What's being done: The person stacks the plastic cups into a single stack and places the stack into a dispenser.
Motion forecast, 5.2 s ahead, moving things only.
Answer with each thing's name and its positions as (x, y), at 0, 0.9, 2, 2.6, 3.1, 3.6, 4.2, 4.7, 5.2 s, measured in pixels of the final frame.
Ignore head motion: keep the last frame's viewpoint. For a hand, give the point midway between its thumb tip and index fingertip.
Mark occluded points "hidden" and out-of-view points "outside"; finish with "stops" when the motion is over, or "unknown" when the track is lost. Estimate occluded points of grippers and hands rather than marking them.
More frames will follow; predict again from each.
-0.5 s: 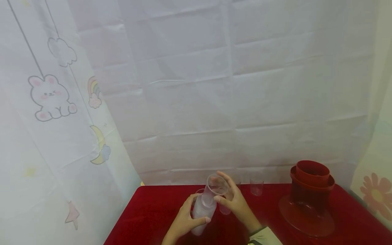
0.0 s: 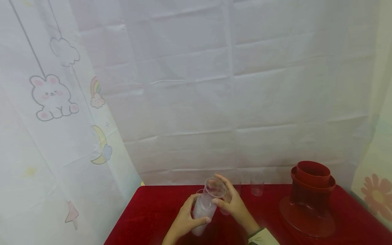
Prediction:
clear plastic cup: (213, 193) (209, 197) (206, 203) (206, 205) hidden hidden hidden hidden hidden
right hand: (219, 188) (215, 193) (212, 200) (212, 201) (217, 198) (230, 190) (238, 187) stops

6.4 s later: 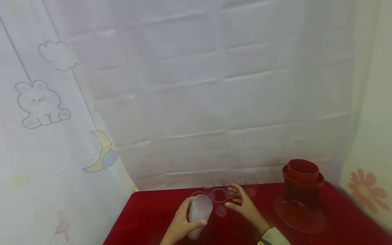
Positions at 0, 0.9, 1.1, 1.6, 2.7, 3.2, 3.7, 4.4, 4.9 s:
clear plastic cup: (220, 202) (220, 202) (220, 202) (221, 201) (222, 201) (223, 200) (224, 198) (226, 195) (224, 190)
right hand: (233, 193) (229, 196) (228, 196) (226, 197) (225, 198) (228, 195) (229, 193) (232, 189) (231, 184)

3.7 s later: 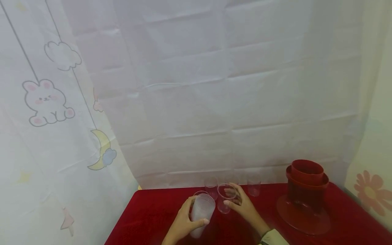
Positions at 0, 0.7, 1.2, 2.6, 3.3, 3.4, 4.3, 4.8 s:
clear plastic cup: (225, 197) (227, 193) (226, 188) (219, 183) (212, 188) (212, 189) (207, 198) (204, 202)
right hand: (232, 192) (234, 188) (234, 184) (227, 179) (220, 183) (220, 184) (214, 193) (213, 196)

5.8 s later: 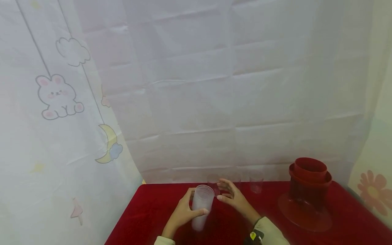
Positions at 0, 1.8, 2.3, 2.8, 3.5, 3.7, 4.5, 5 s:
clear plastic cup: hidden hidden hidden hidden (217, 195) (218, 195) (224, 191) (224, 186)
right hand: (223, 189) (213, 196) unknown

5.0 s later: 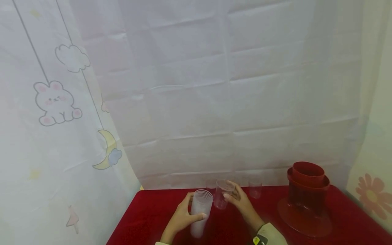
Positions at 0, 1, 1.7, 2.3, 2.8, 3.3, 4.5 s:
clear plastic cup: (223, 195) (223, 186) (218, 181) (214, 183) (211, 187) (209, 191) (204, 199)
right hand: (230, 189) (233, 181) (229, 178) (223, 179) (218, 183) (215, 188) (213, 194)

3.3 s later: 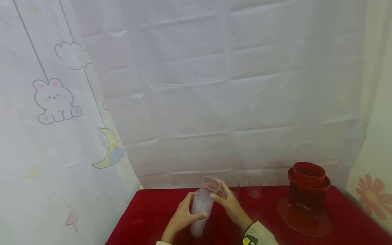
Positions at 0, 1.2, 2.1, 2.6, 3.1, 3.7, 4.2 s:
clear plastic cup: (209, 191) (204, 198) hidden hidden hidden hidden hidden
right hand: (216, 187) (214, 194) (220, 192) (224, 191) (227, 189) (230, 189) (234, 187)

